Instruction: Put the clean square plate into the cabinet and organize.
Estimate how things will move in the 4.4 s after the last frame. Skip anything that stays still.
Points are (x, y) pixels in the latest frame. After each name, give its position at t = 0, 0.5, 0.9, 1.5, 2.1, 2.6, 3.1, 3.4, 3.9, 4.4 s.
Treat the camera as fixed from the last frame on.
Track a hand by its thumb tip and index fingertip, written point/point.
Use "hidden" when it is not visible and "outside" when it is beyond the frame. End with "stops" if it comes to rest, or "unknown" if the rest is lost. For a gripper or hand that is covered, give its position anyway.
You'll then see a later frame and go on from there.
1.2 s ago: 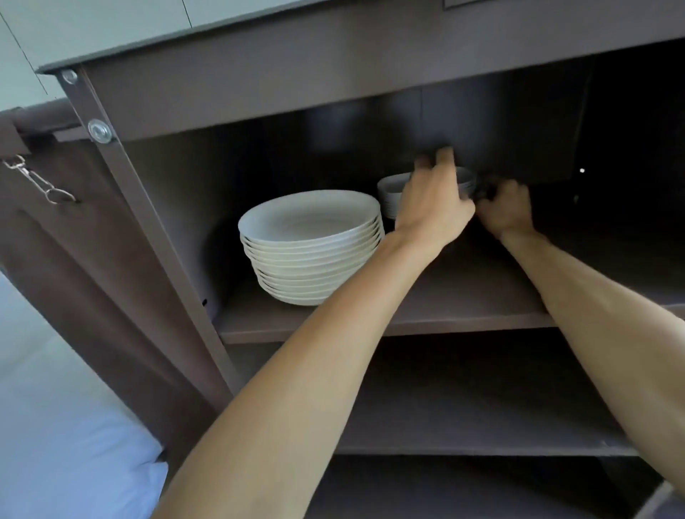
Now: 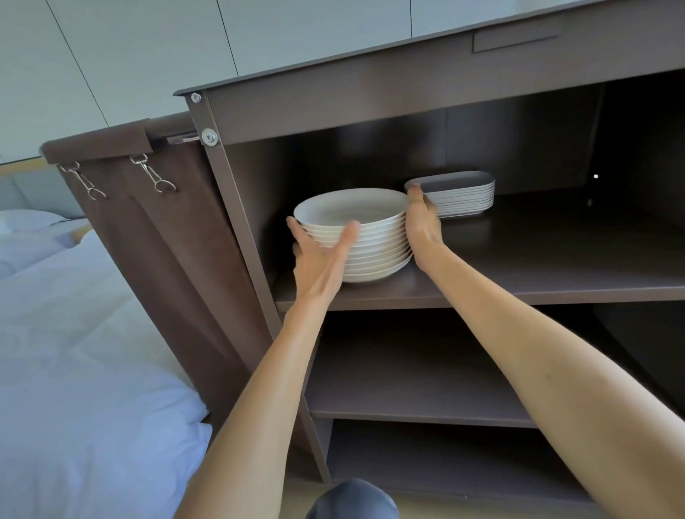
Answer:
stack of round white plates: (354, 234) (362, 226) (359, 218) (342, 204) stops
stack of oblong white dishes: (451, 194) (451, 194) (451, 194) (451, 194) (451, 194) (451, 194) (446, 192) (446, 192) (428, 194) (423, 195)
left hand: (356, 224)/(292, 216) (387, 265)/(305, 208) (380, 250)/(304, 204) (342, 231)/(300, 202) (337, 225)/(304, 202) (377, 193)/(377, 171) (431, 203)/(402, 185) (433, 209)/(415, 194) (413, 211)/(398, 200) (374, 208)/(344, 166)
right hand: (414, 183)/(403, 196) (421, 184)/(409, 196) (411, 193)/(406, 197) (367, 192)/(382, 193) (365, 188)/(383, 190) (451, 176)/(461, 172) (484, 189)/(505, 185) (465, 200)/(476, 189) (447, 213)/(454, 193) (428, 206)/(430, 169)

